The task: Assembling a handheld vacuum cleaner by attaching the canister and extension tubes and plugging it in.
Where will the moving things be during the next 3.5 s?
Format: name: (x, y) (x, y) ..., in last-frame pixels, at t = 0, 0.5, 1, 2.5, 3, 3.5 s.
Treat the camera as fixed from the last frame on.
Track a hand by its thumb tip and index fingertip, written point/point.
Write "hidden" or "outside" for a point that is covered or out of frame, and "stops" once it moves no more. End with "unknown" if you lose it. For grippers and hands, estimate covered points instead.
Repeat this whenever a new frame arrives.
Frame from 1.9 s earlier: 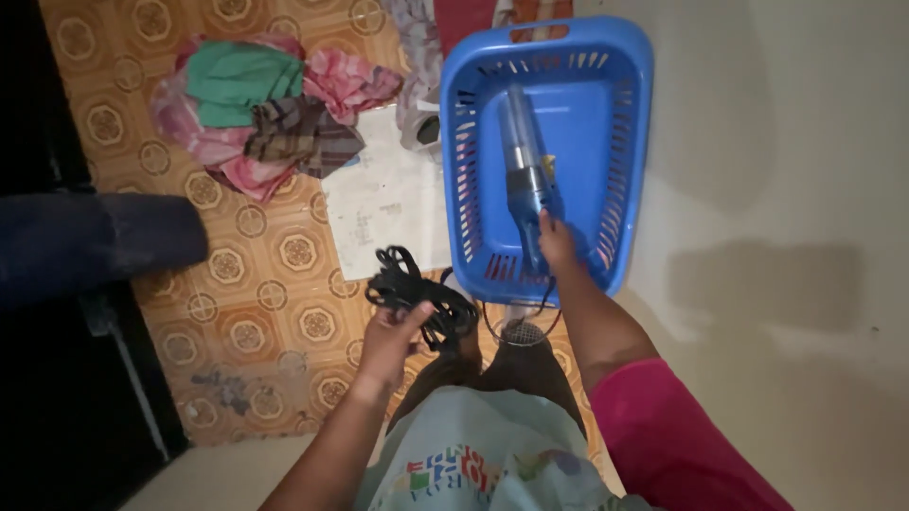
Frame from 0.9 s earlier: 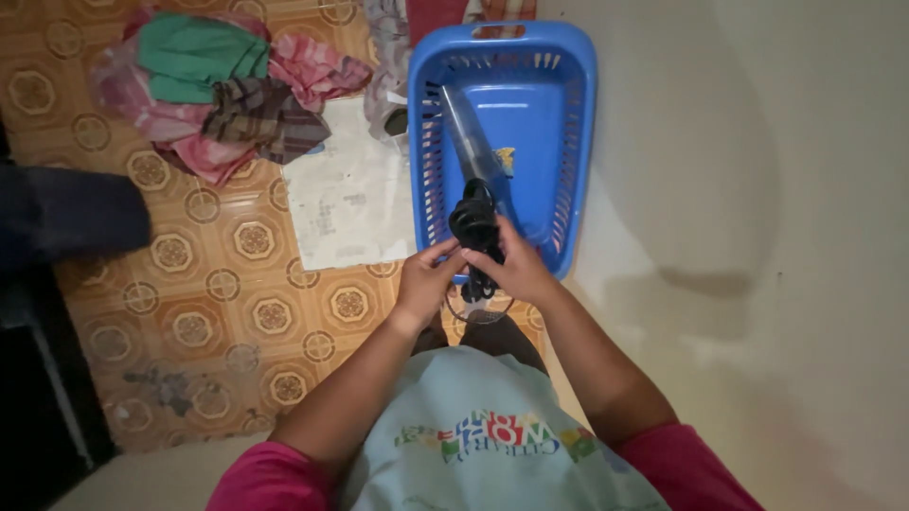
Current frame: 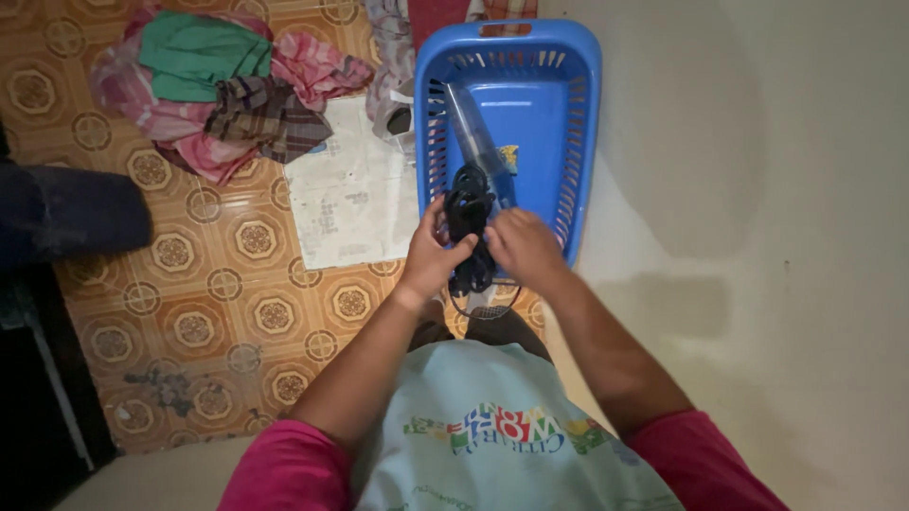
black power cord: (469, 227) (461, 199) (452, 205) (313, 382) (357, 395) outside
left hand: (474, 236)/(451, 193) (471, 219)/(449, 187) (441, 189)/(439, 187) (232, 468)/(254, 441) outside outside
right hand: (493, 226)/(501, 226) (480, 234)/(478, 215) (469, 243)/(510, 210) unknown

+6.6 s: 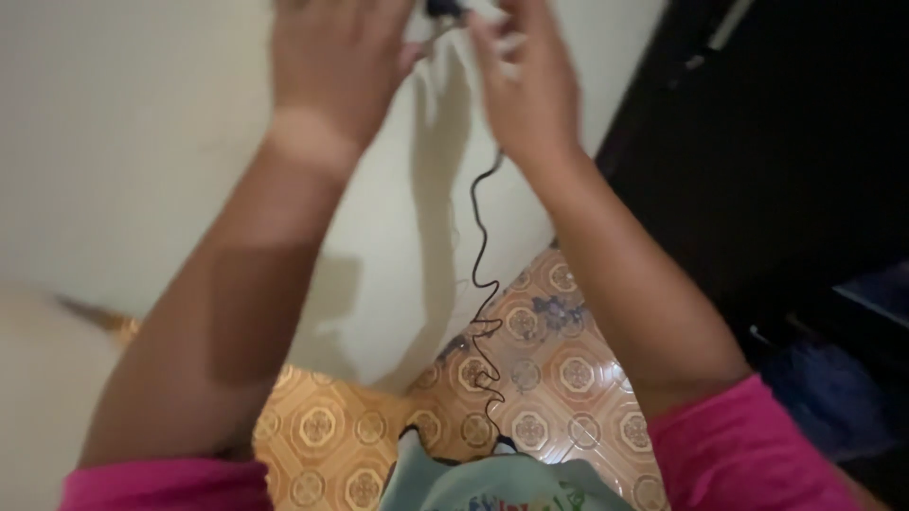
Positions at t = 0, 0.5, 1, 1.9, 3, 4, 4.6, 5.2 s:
black power cord: (480, 241) (463, 433) stops
right hand: (468, 34)/(499, 13) (486, 444)/(489, 455) outside outside outside outside outside outside

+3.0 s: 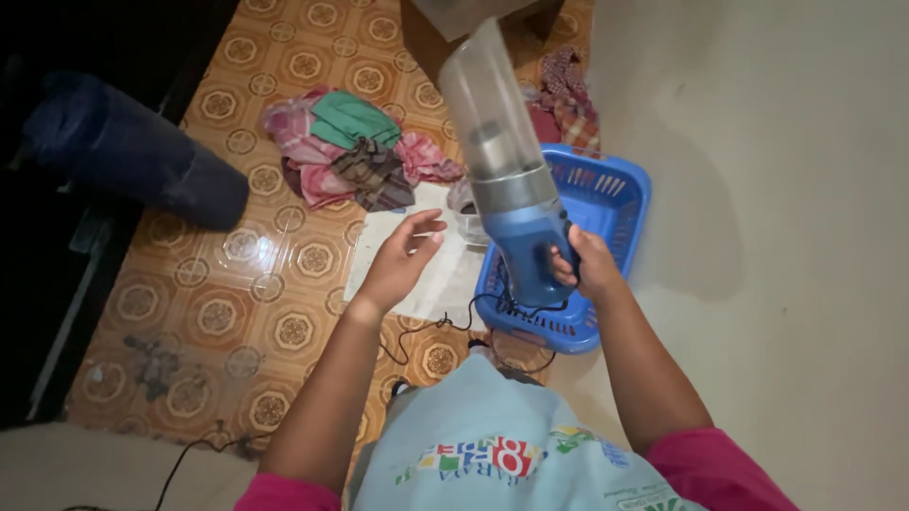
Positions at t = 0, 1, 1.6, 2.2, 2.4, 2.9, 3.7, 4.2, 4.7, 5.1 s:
blue handheld vacuum cleaner: (513, 187) (472, 224) (547, 230) (556, 221) (556, 230) (543, 247) hidden hidden hidden hidden
left hand: (439, 240)/(441, 214) (407, 186)/(388, 150) (402, 245)/(404, 237) (392, 321)/(393, 317) (393, 329)/(393, 326) (407, 371)/(410, 365) outside outside outside outside
right hand: (577, 226)/(557, 250) (544, 240)/(532, 265) (557, 254)/(568, 271) (557, 246)/(562, 261) (557, 253)/(560, 264) (552, 280)/(554, 287) outside outside outside outside

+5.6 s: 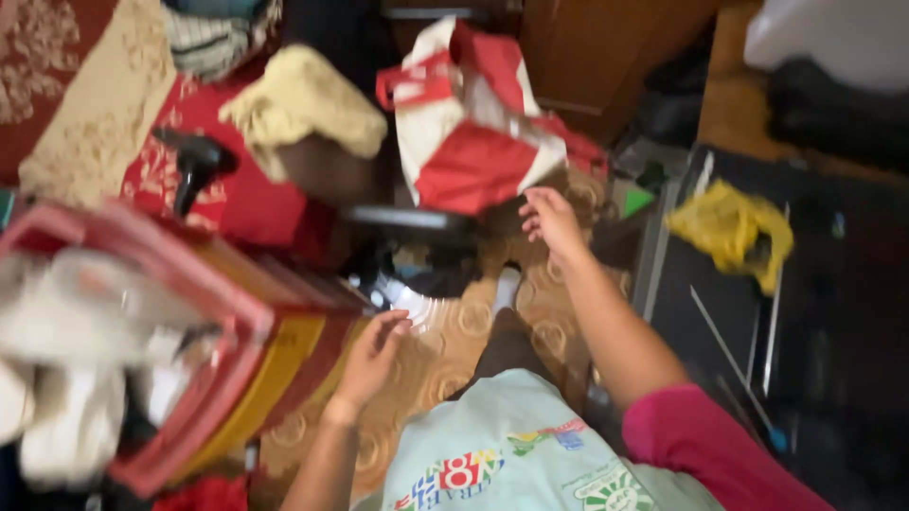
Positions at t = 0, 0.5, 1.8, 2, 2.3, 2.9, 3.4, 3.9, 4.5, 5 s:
red and white tote bag: (472, 121) (490, 78) (466, 80) (468, 95) (477, 102) (478, 107) (478, 107) (485, 108) (487, 114) (483, 122)
white and green vacuum box: hidden hidden outside outside outside (414, 11) (419, 53) (451, 42) (467, 87) (488, 102)
left hand: (398, 326)/(403, 312) (477, 118)/(479, 101) (417, 112)/(415, 105) (371, 126)/(374, 115) (394, 134)/(391, 121) (429, 193)/(431, 199) (446, 187)/(446, 189) (480, 164)/(459, 153) (482, 166)/(475, 183) (489, 183)/(459, 169)
right hand: (526, 203)/(521, 201) (446, 189)/(437, 177) (396, 178)/(389, 170) (435, 158)/(431, 155) (451, 161)/(447, 137) (437, 163)/(470, 124) (457, 155)/(467, 142) (492, 151)/(502, 117) (500, 167)/(494, 150) (510, 161)/(505, 143)

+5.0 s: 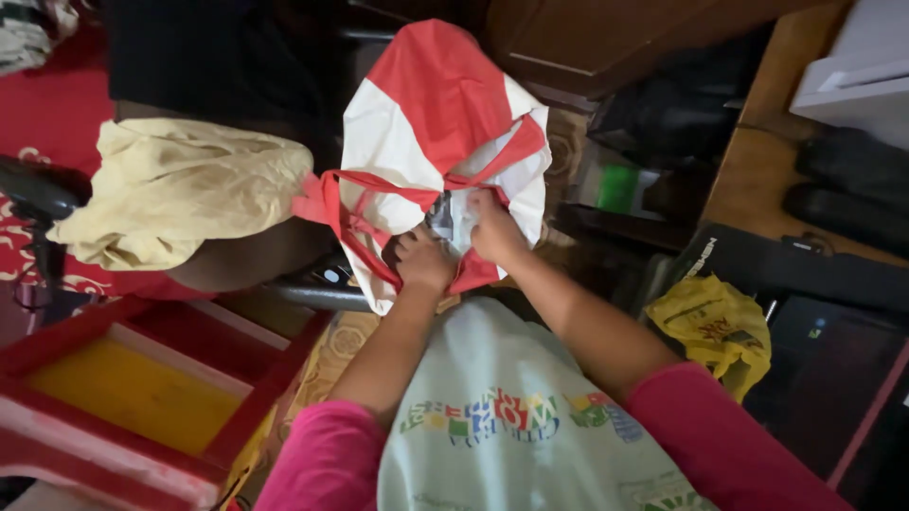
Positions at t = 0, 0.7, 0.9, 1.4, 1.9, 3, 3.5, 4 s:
red and white tote bag: (443, 159) (449, 165) (440, 173) (434, 173) (433, 166) (427, 170) (417, 214) (404, 172)
white and green vacuum box: (452, 213) (429, 190) (429, 190) (429, 190) (424, 208) (427, 161) (435, 153) (572, 135)
clear plastic wrapping: hidden (469, 238) (451, 300) (349, 260) (345, 199) (346, 106) (315, 136) (398, 232)
left hand: (452, 244)/(413, 220) (438, 247)/(400, 209) (408, 244)/(385, 203) (348, 230)/(344, 194) (384, 223)/(374, 188) (373, 84)/(348, 63) (355, 89)/(392, 82) (395, 241)/(394, 231)
right hand: (479, 225)/(472, 196) (470, 205)/(460, 198) (445, 230)/(440, 227) (380, 256)/(375, 242) (387, 260)/(379, 249) (415, 212)/(415, 210) (454, 266)/(450, 256) (676, 270)/(664, 240)

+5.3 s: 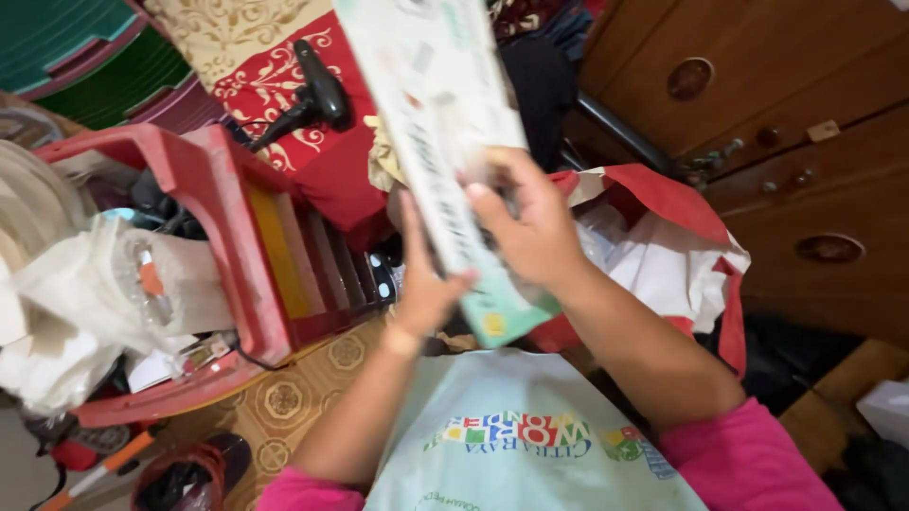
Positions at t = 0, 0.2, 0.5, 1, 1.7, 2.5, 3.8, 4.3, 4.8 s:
red and white tote bag: (646, 255) (646, 255) (646, 255) (646, 255) (625, 252) (627, 249) (605, 237) (592, 249) (595, 248)
white and green vacuum box: (440, 149) (351, 146) (327, 110) (370, 118) (411, 125) stops
clear plastic wrapping: (599, 234) (599, 234) (599, 234) (599, 234) (599, 234) (567, 257) (553, 213) (553, 247) (539, 275)
white paper sheet: (656, 270) (656, 270) (656, 270) (656, 270) (656, 270) (654, 274) (657, 304) (662, 289) (662, 289)
left hand: (476, 270)/(409, 193) (345, 229)/(362, 183) (315, 176)/(288, 148) (321, 128)/(337, 143) (326, 68)/(318, 53) (547, 284)/(543, 260) (527, 205)/(530, 196) (545, 262)/(531, 230) (528, 260)/(520, 235)
right hand: (483, 187)/(482, 169) (450, 212)/(447, 181) (496, 274)/(493, 261) (601, 274)/(602, 266) (544, 294)/(570, 271) (669, 282)/(677, 280) (583, 304)/(588, 315) (566, 269)/(576, 244) (583, 246)/(596, 223)

